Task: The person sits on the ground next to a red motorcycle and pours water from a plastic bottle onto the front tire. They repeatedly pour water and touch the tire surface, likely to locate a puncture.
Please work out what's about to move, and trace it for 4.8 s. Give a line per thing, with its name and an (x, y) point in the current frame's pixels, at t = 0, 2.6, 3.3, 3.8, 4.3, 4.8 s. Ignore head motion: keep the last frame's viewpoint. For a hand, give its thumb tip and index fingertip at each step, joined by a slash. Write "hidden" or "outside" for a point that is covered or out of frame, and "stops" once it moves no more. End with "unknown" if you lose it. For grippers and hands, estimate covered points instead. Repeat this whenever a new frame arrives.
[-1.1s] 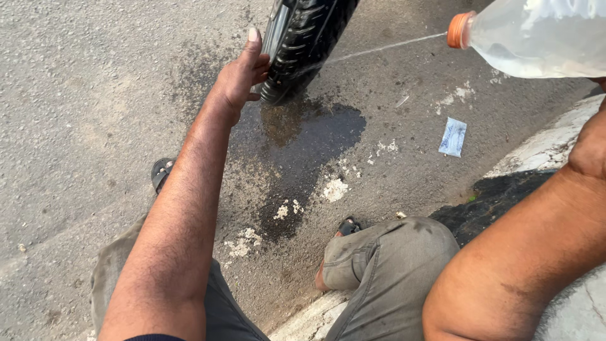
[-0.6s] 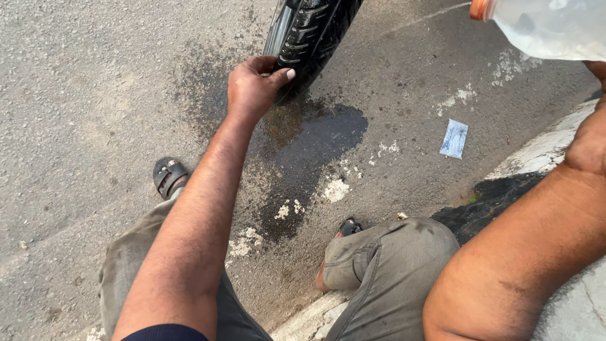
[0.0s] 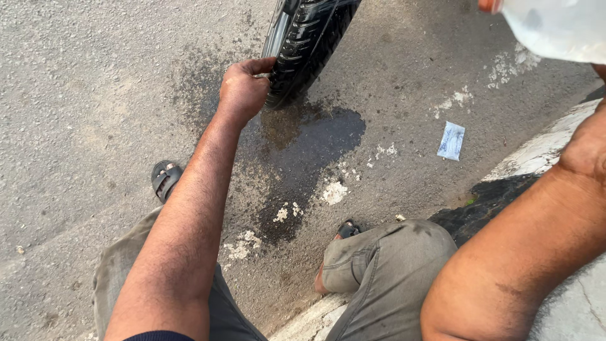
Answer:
clear plastic water bottle with orange cap and red label: (563, 24) hidden hidden outside outside outside
black motorcycle front wheel: (305, 45) (302, 53) (301, 56) (314, 35) (337, 16) (332, 23)
left hand: (261, 85)/(274, 62) (262, 83)/(272, 64) (270, 71)/(267, 33) (287, 89)/(272, 69) (305, 88)/(289, 72) (294, 86)/(285, 71)

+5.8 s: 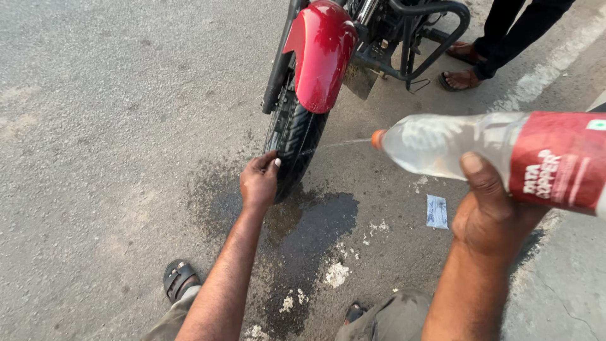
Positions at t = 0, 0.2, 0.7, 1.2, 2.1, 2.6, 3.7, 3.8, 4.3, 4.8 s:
clear plastic water bottle with orange cap and red label: (507, 154) (509, 148) (507, 148) (509, 137) (517, 135) (504, 143) (499, 142) (501, 141) (494, 141) (494, 139)
left hand: (279, 161)/(274, 153) (272, 165)/(268, 156) (268, 185)/(265, 177) (262, 175)/(266, 161) (263, 189)/(260, 176) (261, 185)/(259, 170) (260, 171)/(262, 156) (259, 171)/(261, 157) (257, 183)/(262, 168) (262, 173)/(266, 157)
right hand: (470, 165)/(554, 133) (480, 158)/(554, 129) (491, 162)/(557, 130) (494, 163)/(554, 128) (521, 160)/(554, 131) (517, 164)/(549, 132) (516, 164)/(534, 141) (520, 162)/(534, 143) (506, 168)/(527, 136) (508, 160)/(526, 133)

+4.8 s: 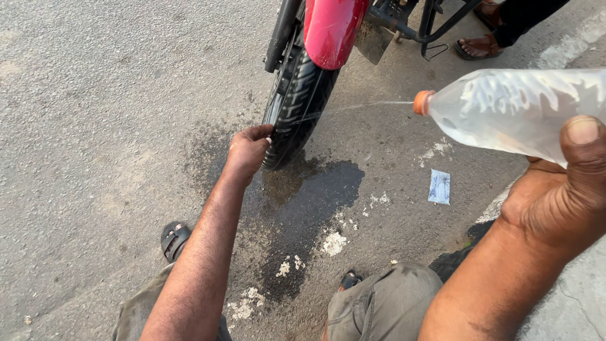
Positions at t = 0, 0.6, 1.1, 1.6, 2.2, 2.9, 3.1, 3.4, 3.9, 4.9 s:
clear plastic water bottle with orange cap and red label: (540, 111) (545, 108) (537, 110) (548, 100) (536, 108) (537, 107) (535, 107) (538, 106) (538, 106) (543, 95)
left hand: (265, 144)/(270, 127) (263, 155)/(267, 135) (264, 154)/(265, 134) (261, 156)/(265, 136) (258, 153)/(266, 132) (264, 139)/(269, 117) (259, 146)/(264, 127) (257, 155)/(262, 137) (256, 148)/(264, 130) (261, 146)/(268, 125)
right hand: (557, 135)/(577, 105) (567, 130)/(586, 110) (560, 132)/(581, 106) (577, 133)/(595, 110) (558, 129)/(580, 110) (562, 128)/(582, 107) (565, 130)/(589, 107) (566, 129)/(587, 109) (589, 132)/(599, 108) (586, 130)/(601, 95)

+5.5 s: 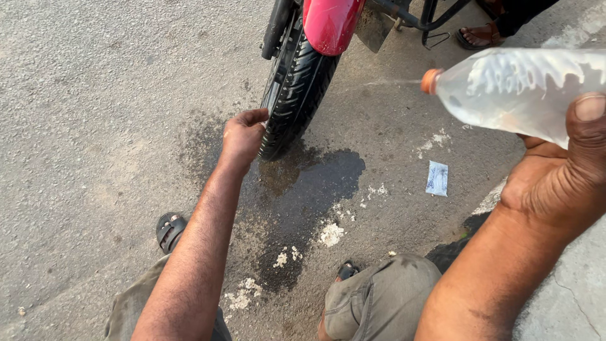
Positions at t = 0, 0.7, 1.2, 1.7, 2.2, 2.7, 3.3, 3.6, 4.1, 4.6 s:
clear plastic water bottle with orange cap and red label: (540, 92) (532, 94) (533, 95) (532, 95) (543, 92) (519, 102) (515, 105) (516, 105) (522, 100) (513, 98)
left hand: (262, 128)/(266, 113) (257, 144)/(264, 129) (260, 128)/(265, 112) (263, 128)/(266, 108) (259, 148)/(262, 129) (260, 142)/(264, 125) (261, 135)/(266, 115) (266, 127)/(268, 105) (259, 145)/(258, 124) (258, 149)/(260, 129)
right hand: (563, 114)/(580, 84) (563, 118)/(586, 93) (560, 114)/(577, 96) (568, 119)/(586, 100) (601, 139)/(593, 104) (554, 119)/(570, 103) (549, 120)/(570, 99) (554, 119)/(572, 102) (571, 124)/(575, 101) (554, 120)/(568, 100)

